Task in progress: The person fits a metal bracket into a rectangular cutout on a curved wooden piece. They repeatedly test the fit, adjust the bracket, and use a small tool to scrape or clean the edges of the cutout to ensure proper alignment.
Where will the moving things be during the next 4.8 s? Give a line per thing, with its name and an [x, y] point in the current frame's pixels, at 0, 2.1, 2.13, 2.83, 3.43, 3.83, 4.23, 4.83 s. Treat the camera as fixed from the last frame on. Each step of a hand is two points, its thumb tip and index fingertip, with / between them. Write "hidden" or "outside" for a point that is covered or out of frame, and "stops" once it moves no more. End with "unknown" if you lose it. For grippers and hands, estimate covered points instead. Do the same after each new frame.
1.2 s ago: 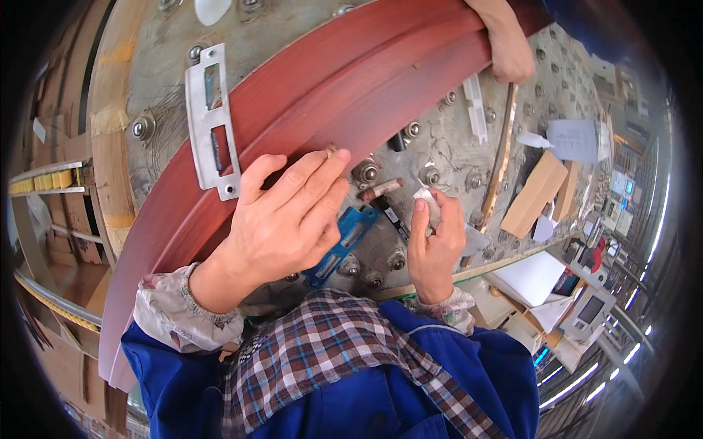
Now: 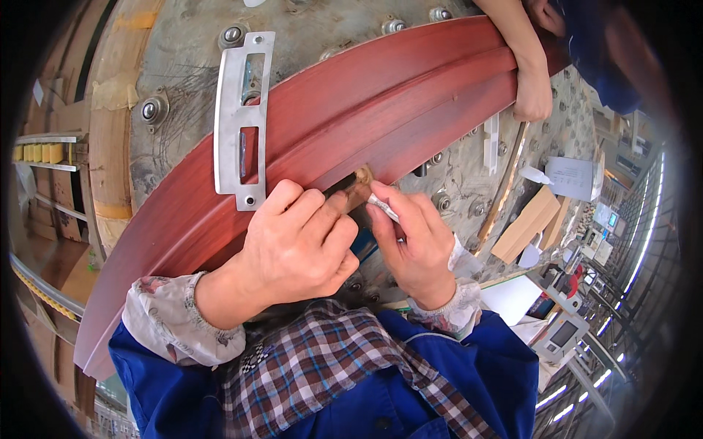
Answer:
small scraper blade with white wrapping: [382, 206] [396, 213] [399, 210] [428, 232] stops
left hand: [329, 239]/[334, 227] [344, 243]/[336, 234] [340, 243]/[336, 232] [345, 248]/[337, 232] [331, 247]/[331, 237] [328, 240]/[331, 227] [324, 238]/[334, 224] [323, 237]/[332, 226]
right hand: [372, 209]/[378, 183] [379, 204]/[385, 181] [379, 203]/[385, 180] [406, 216]/[411, 195] [393, 223]/[399, 190] [366, 236]/[364, 195] [366, 236]/[359, 199] [367, 246]/[368, 200]

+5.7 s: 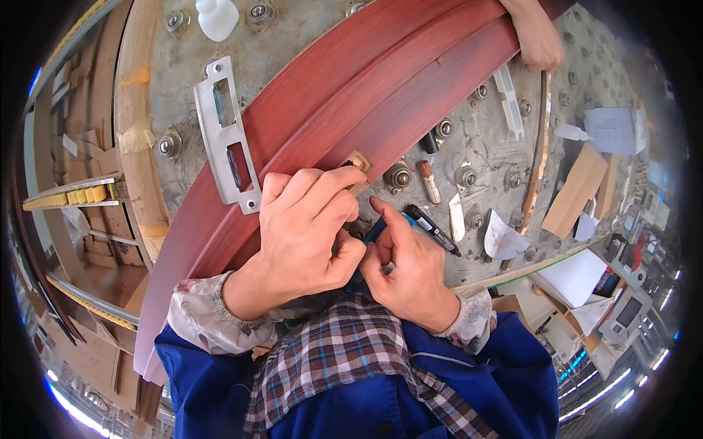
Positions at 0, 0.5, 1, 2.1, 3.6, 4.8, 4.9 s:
metal strike plate with blue film on one face: [227, 135] [227, 135] [216, 126] [326, 278] [319, 209] [329, 192] [330, 192]
left hand: [339, 232]/[344, 216] [335, 228]/[342, 212] [247, 153]/[211, 124] [308, 290]/[312, 283] [318, 257]/[292, 240] [309, 242]/[316, 230] [310, 241]/[318, 229]
right hand: [369, 250]/[376, 200] [375, 238]/[377, 188] [359, 233]/[337, 180] [356, 282]/[352, 253] [341, 196]/[341, 224] [346, 181]/[344, 183] [350, 179]/[343, 178]

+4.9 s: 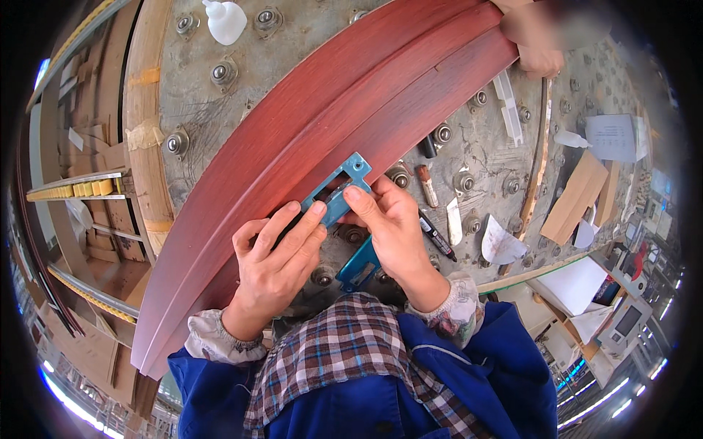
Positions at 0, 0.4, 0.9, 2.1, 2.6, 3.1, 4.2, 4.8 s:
metal strike plate with blue film on one face: [330, 194] [330, 195] [326, 186] [320, 196] stops
left hand: [310, 242]/[317, 230] [314, 242]/[317, 233] [321, 219]/[325, 204] [299, 229]/[306, 226] [293, 227]/[303, 232] [295, 222]/[303, 224] [297, 221]/[298, 209] [297, 227]/[302, 214]
right hand: [349, 183]/[343, 181] [347, 187]/[339, 179] [347, 182]/[337, 181] [323, 206]/[322, 189] [338, 187]/[328, 178] [347, 170]/[340, 166] [351, 170]/[342, 156] [347, 176]/[343, 160]

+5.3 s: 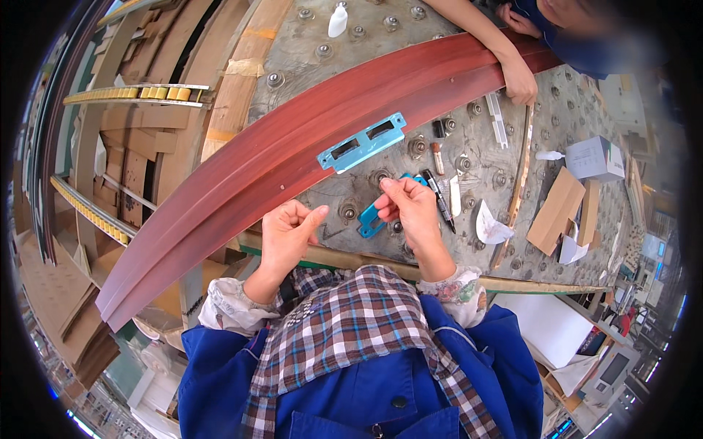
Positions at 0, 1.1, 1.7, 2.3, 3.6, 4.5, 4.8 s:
metal strike plate with blue film on one face: [362, 143] [364, 144] [364, 144] [373, 138] [305, 77] [312, 74] [308, 71]
left hand: [322, 209]/[318, 222] [339, 184]/[334, 153] [344, 181]/[342, 152] [359, 169]/[364, 148] [292, 85]/[287, 85] [296, 86]/[291, 86] [289, 77]/[285, 78]
right hand: [389, 176]/[382, 191] [394, 167]/[410, 129] [393, 165]/[408, 131] [427, 199]/[440, 180] [443, 177]/[446, 167] [398, 186]/[396, 181] [410, 224]/[409, 217]

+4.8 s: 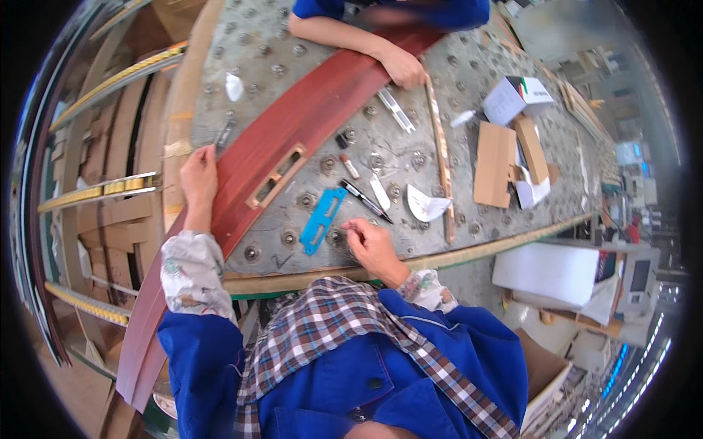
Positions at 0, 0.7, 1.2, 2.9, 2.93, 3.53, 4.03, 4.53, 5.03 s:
small scraper blade with white wrapping: [380, 192] [377, 193] hidden hidden hidden [289, 168] stops
left hand: [212, 145]/[210, 147] [211, 145]/[208, 145] [212, 198]/[194, 185] [260, 138]/[248, 154] stops
right hand: [348, 232]/[345, 226] [378, 199]/[380, 193] [373, 186]/[375, 181] [297, 180]/[302, 179] [298, 181]/[303, 179] [296, 168]/[305, 169] [298, 180]/[306, 179] [294, 173]/[303, 171] [298, 178]/[302, 174]

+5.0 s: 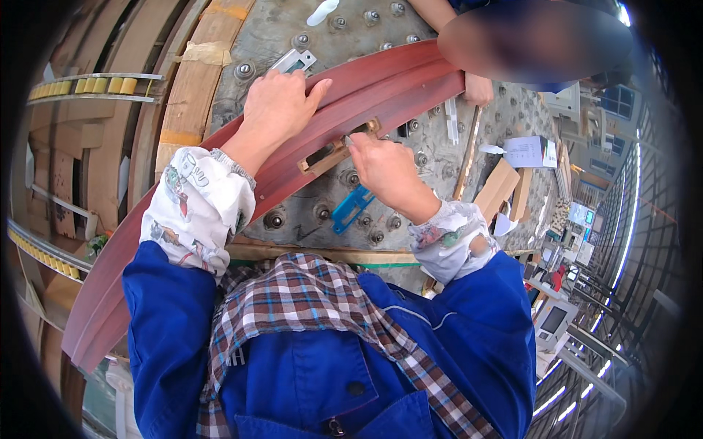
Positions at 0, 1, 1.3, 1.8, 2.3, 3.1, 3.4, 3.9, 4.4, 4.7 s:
small scraper blade with white wrapping: [348, 142] [368, 142] [364, 133] [355, 147] [364, 193] [364, 200] stops
narrow silver-gray insert bracket: [451, 120] [451, 120] [451, 120] [451, 120] [451, 120] [454, 123] [459, 120] [331, 144] [335, 141] [323, 145]
left hand: [329, 84]/[295, 88] [316, 87]/[285, 86] [304, 88]/[274, 85] [301, 89]/[271, 87] [238, 80]/[226, 58] [277, 169]/[262, 188] [279, 177]/[268, 187] [304, 162]/[308, 150] [305, 160]/[302, 159] [313, 161]/[302, 155]
right hand: [352, 149]/[355, 145] [363, 149]/[373, 141] [372, 148]/[374, 139] [364, 155]/[360, 143] [360, 203]/[363, 182] [443, 149]/[456, 140] [450, 137]/[458, 128] [351, 135]/[342, 122] [346, 156]/[346, 139] [333, 154]/[335, 137]

